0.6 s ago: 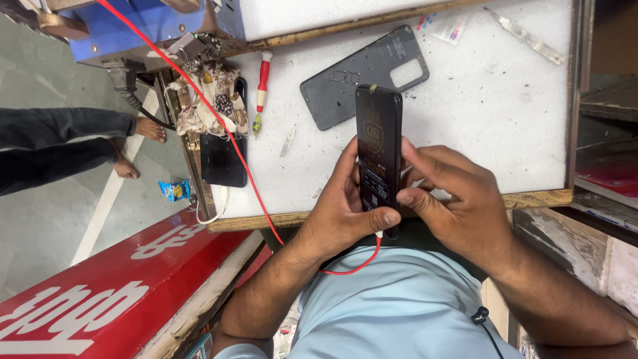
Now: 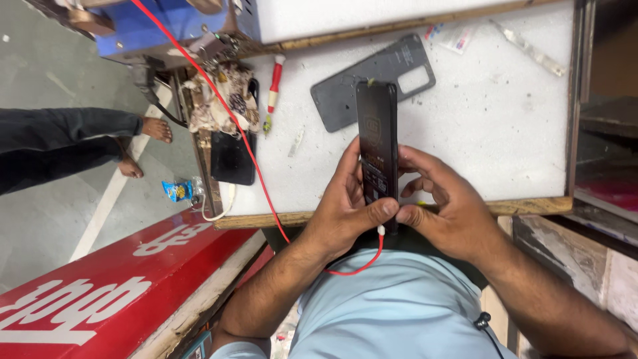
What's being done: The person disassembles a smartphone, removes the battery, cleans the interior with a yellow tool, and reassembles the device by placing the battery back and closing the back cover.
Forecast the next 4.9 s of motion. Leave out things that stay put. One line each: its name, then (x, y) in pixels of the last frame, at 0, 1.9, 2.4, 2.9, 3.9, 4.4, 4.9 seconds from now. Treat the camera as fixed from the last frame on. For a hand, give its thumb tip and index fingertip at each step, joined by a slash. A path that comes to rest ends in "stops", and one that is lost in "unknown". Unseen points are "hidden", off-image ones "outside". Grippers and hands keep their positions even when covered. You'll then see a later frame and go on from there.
black smartphone with exposed battery: (378, 155) (313, 170) (320, 173) (321, 166) (383, 163) stops
red charging cable: (250, 155) (185, 145) (197, 143) (197, 138) (256, 137) (127, 189) (123, 193)
left hand: (394, 204)/(374, 132) (322, 198)/(301, 150) (330, 200)/(309, 151) (319, 189)/(299, 149) (381, 203)/(379, 176) (215, 219)/(213, 201) (248, 198)/(243, 180)

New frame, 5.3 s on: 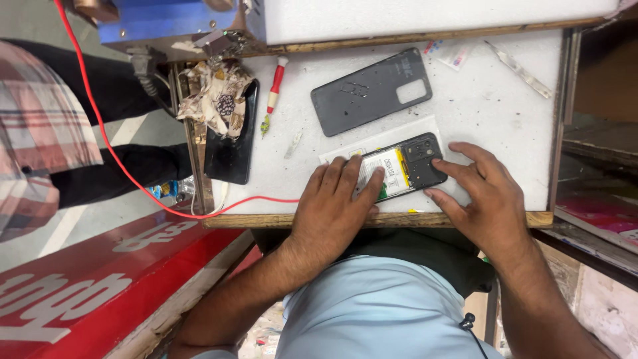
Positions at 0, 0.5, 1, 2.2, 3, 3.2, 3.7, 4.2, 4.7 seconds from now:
black smartphone with exposed battery: (387, 173) (386, 142) (386, 153) (384, 152) (389, 168) (389, 168) (389, 174) (383, 176) (384, 177)
red and white screwdriver: (273, 96) (273, 96) (273, 96) (273, 96) (273, 96) (273, 96) (273, 96) (247, 110) (269, 78)
left hand: (374, 210)/(378, 168) (362, 167)/(360, 144) (363, 171)/(370, 153) (360, 178)/(355, 160) (254, 148)/(215, 114) (255, 132)/(211, 91) (280, 123)/(265, 102) (273, 123)/(230, 93) (286, 90)/(235, 59)
right hand: (429, 196)/(439, 162) (433, 157)/(466, 105) (410, 178)/(444, 115) (430, 168)/(459, 114) (468, 161)/(463, 131) (450, 171)/(451, 129) (419, 206)/(414, 138) (428, 201)/(432, 147) (505, 158)/(488, 169)

